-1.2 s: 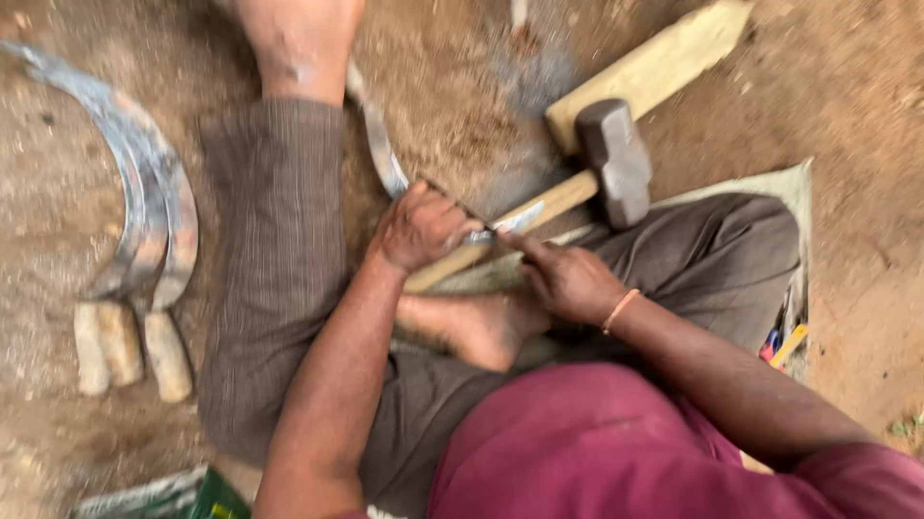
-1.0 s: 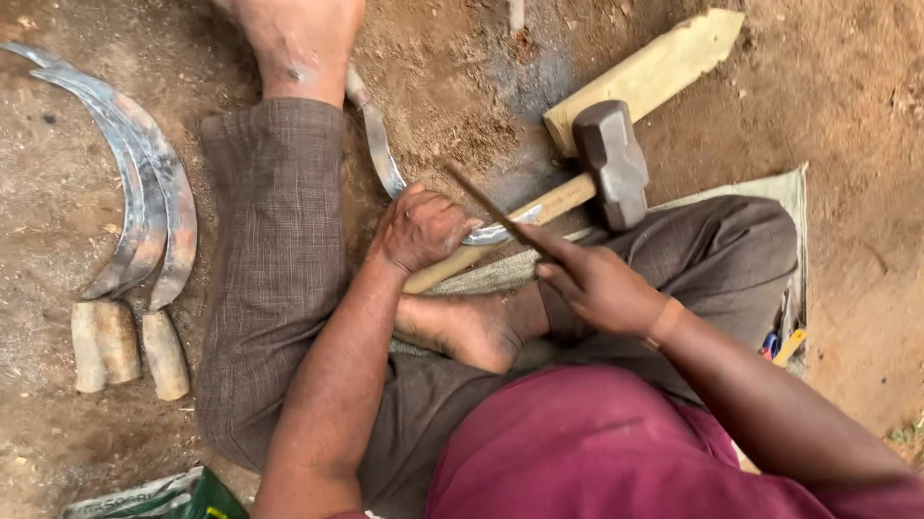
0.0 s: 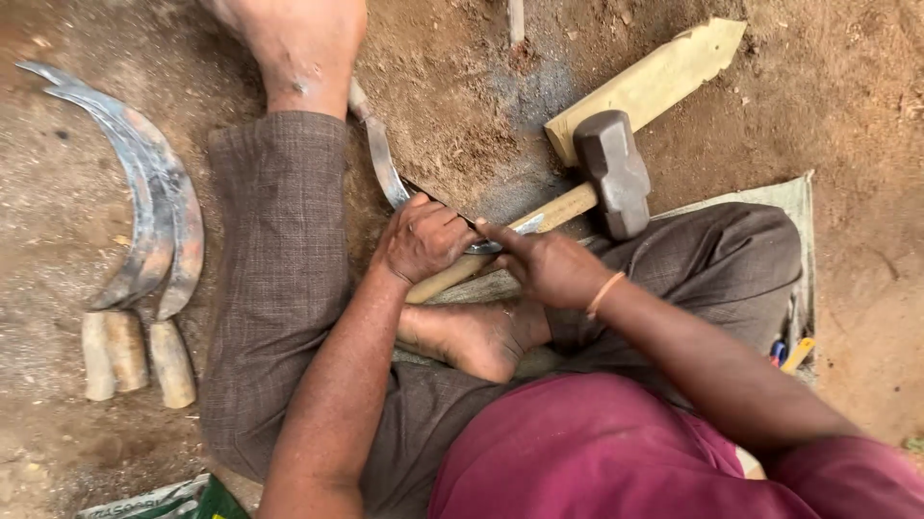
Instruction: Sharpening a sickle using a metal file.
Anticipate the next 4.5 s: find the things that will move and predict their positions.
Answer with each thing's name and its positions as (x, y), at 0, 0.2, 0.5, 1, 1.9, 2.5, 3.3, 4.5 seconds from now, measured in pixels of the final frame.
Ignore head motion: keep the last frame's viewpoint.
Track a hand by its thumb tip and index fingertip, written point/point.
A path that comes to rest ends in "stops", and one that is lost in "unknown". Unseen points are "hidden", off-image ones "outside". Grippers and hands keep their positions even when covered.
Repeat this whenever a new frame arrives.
thin metal file: (453, 215) (516, 213) (531, 255) (518, 244) (484, 220) (535, 223) (515, 240) (485, 215)
right hand: (505, 253)/(485, 210) (565, 278)/(550, 222) (584, 321)/(566, 263) (569, 309)/(551, 255) (543, 284)/(524, 235) (584, 292)/(566, 234) (563, 300)/(546, 251) (538, 275)/(517, 230)

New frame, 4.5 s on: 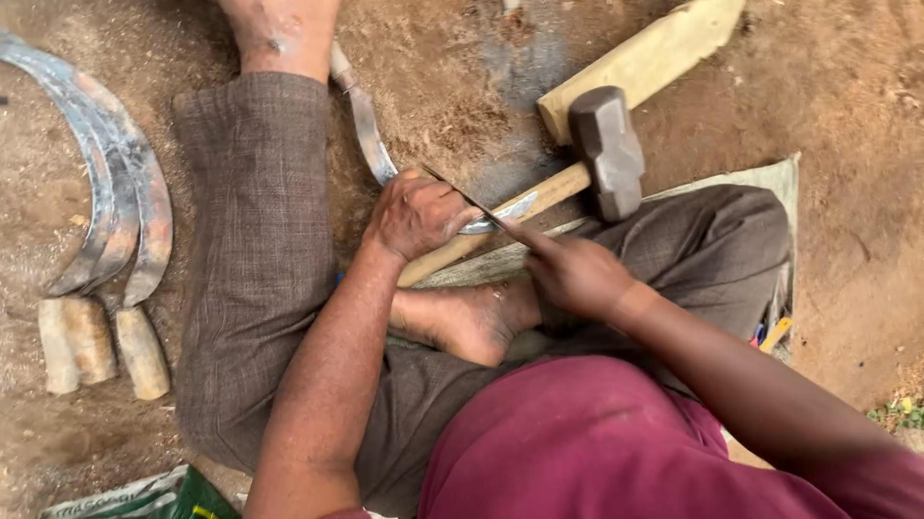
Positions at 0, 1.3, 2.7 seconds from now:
thin metal file: (475, 205) (523, 245) (492, 219)
right hand: (528, 266)/(507, 220) (571, 315)/(553, 254) (537, 280)/(522, 228)

